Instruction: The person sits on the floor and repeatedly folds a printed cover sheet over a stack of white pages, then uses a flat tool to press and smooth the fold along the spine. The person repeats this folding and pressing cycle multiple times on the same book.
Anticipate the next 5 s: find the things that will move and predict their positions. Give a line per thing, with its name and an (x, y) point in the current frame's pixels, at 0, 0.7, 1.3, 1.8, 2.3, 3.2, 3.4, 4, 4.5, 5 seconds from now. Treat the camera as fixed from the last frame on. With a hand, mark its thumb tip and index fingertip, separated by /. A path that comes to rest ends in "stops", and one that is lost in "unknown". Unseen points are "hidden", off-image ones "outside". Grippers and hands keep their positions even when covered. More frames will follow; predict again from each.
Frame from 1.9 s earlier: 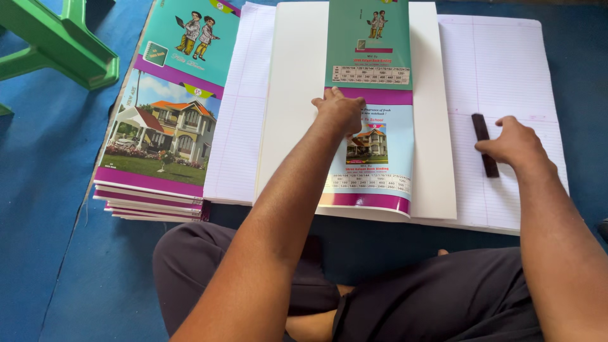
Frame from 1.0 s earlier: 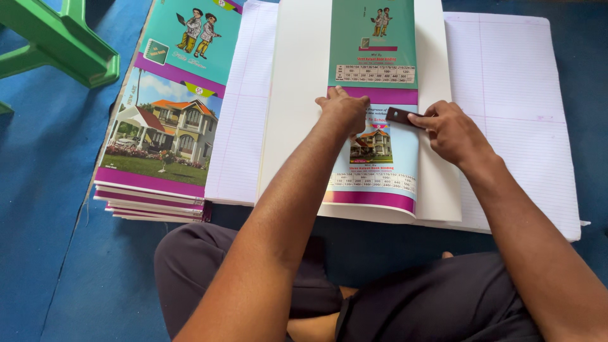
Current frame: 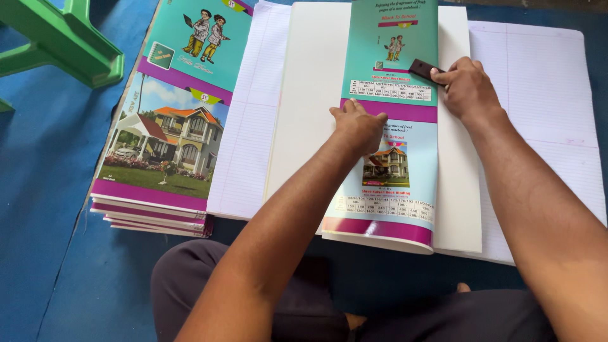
dark brown flat creasing tool: (430, 73) (437, 38) (441, 17) (438, 31) (436, 70) (434, 152) (434, 165) (429, 206) (425, 242) (431, 243)
left hand: (367, 145)/(384, 116) (370, 150)/(382, 123) (374, 147)/(383, 121) (374, 156)/(384, 118) (367, 143)/(388, 108) (369, 145)/(380, 107) (370, 146)/(380, 107) (368, 145)/(381, 107) (371, 147)/(379, 111) (378, 150)/(375, 130)
right hand: (434, 77)/(433, 79) (440, 43)/(437, 45) (450, 37)/(444, 25) (454, 51)/(443, 33) (451, 83)/(435, 66) (454, 161)/(427, 141) (454, 170)/(428, 154) (445, 204)/(426, 200) (445, 241)/(421, 229) (452, 241)/(433, 226)

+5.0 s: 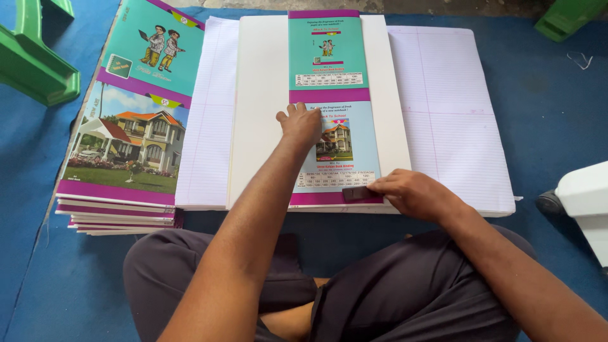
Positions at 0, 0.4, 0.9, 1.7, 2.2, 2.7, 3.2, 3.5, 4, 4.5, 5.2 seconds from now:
dark brown flat creasing tool: (364, 193) (393, 150) (427, 133) (434, 150) stops
printed notebook cover sheet: (330, 97) (331, 97) (331, 98) (332, 98) (332, 98) (333, 96) (327, 94) (322, 91) (304, 95) (265, 97) (185, 92)
left hand: (322, 136)/(317, 119) (321, 136)/(318, 115) (319, 136)/(318, 113) (321, 140)/(319, 110) (322, 141)/(318, 112) (359, 131)/(337, 117) (371, 105)/(340, 98) (356, 94)/(335, 92) (317, 66)/(308, 66) (254, 61)/(248, 41) (144, 67)/(144, 51)
right hand: (386, 195)/(369, 185) (405, 161)/(394, 142) (432, 148)/(432, 129) (416, 138)/(426, 132) (374, 142)/(387, 132) (373, 140)/(374, 130) (375, 129)/(359, 111) (373, 131)/(361, 116) (364, 131)/(362, 127) stops

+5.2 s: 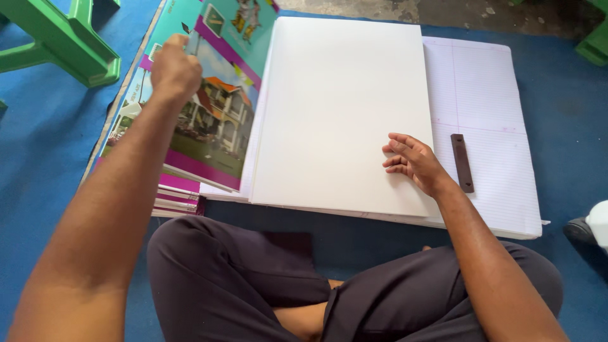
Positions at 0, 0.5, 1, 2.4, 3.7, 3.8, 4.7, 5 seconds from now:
printed notebook cover sheet: (224, 85) (178, 90) (170, 89) (193, 78) stops
printed notebook cover sheet: (344, 114) (344, 114) (344, 114) (350, 116) (356, 111) (358, 108) (369, 114) (375, 114)
left hand: (190, 59)/(191, 44) (143, 69)/(135, 42) (146, 83)/(137, 57) (284, 135)/(278, 125) (281, 134)/(277, 124) (278, 130)/(273, 120) (289, 125)/(280, 112) (298, 129)/(290, 113)
right hand: (393, 142)/(390, 137) (393, 143)/(392, 136) (390, 146)/(392, 138) (413, 156)/(438, 147) (427, 144)/(435, 122) (430, 142)/(435, 122) (457, 143)/(462, 121) (474, 127)/(468, 117)

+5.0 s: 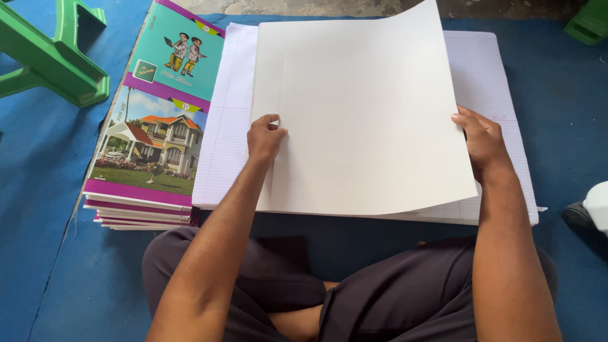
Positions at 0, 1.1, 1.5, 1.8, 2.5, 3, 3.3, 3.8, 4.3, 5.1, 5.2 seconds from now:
printed notebook cover sheet: (358, 112) (347, 115) (356, 114) (371, 113) (382, 93) (378, 91) (376, 86) (377, 84) (379, 86) stops
left hand: (285, 132)/(276, 117) (291, 135)/(286, 119) (301, 130)/(312, 123) (316, 124)/(315, 123) (332, 92)/(332, 110) (349, 103)/(344, 112) (346, 104)/(342, 113) (347, 101)/(344, 113) (344, 108)/(330, 99) (343, 114)/(324, 107) (342, 114)/(324, 106)
right hand: (454, 118)/(449, 108) (410, 124)/(409, 101) (393, 128)/(397, 104) (382, 134)/(386, 112) (364, 141)/(365, 117) (354, 139)/(354, 116) (367, 117)/(368, 96) (401, 80)/(408, 58) (396, 91)/(408, 65) (391, 96)/(403, 69) (391, 96)/(402, 70)

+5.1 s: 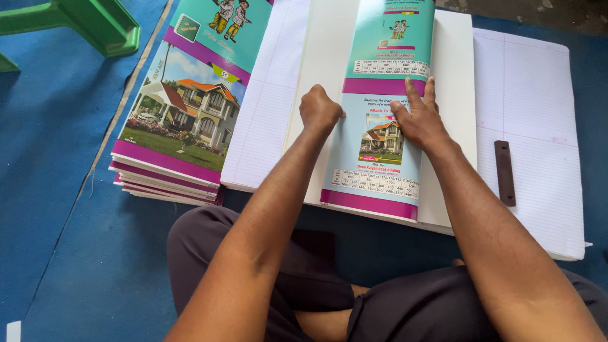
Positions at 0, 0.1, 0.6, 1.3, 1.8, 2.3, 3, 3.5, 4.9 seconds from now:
dark brown flat creasing tool: (504, 173) (504, 173) (504, 173) (504, 173) (504, 173) (504, 173) (504, 173) (504, 173) outside
printed notebook cover sheet: (383, 92) (382, 92) (383, 93) (385, 92) (386, 89) (399, 67) (428, 23) (431, 10) (432, 7)
left hand: (343, 112)/(326, 102) (342, 112)/(326, 101) (341, 111)/(328, 101) (350, 109)/(353, 106) (354, 126)/(364, 96) (358, 109)/(389, 68) (378, 85)/(408, 29) (396, 87)/(410, 13) (391, 84)/(409, 6)
right hand: (391, 103)/(408, 77) (391, 102)/(407, 78) (391, 103)/(408, 80) (388, 104)/(407, 80) (395, 88)/(410, 68) (408, 68)/(436, 36) (424, 30)/outside (455, 4)/outside outside

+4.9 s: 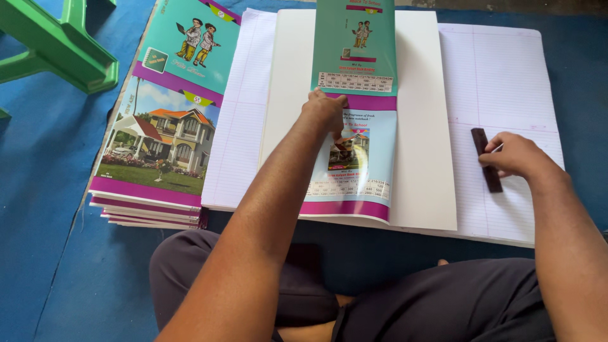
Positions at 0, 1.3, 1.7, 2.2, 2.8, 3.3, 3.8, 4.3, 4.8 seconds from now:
dark brown flat creasing tool: (486, 160) (390, 104) (388, 80) (388, 54) (389, 32) (391, 22) (392, 37) (390, 64) (385, 90)
right hand: (482, 160)/(488, 152) (396, 112)/(388, 111) (390, 87)/(388, 89) (388, 60)/(389, 62) (388, 35)/(390, 39) (395, 31)/(394, 28) (409, 49)/(395, 35) (405, 77)/(391, 61) (404, 105)/(385, 88)

